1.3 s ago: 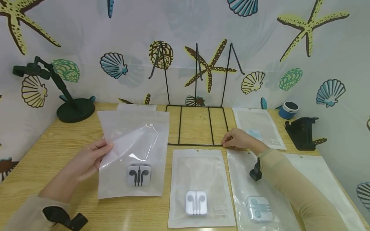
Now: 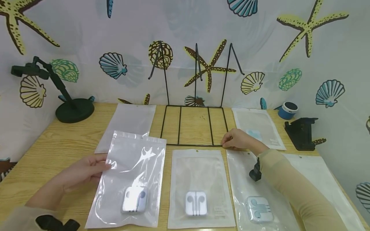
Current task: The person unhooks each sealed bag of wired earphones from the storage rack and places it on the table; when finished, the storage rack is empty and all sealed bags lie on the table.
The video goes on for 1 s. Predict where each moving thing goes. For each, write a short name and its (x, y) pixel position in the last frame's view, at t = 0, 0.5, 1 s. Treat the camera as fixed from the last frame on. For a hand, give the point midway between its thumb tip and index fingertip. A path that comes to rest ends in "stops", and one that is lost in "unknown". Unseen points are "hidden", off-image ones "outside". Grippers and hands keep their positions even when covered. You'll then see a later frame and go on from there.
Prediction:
sealed bag of black earphones: (128, 179) (131, 196) (131, 201)
left hand: (113, 158) (108, 175) (107, 183)

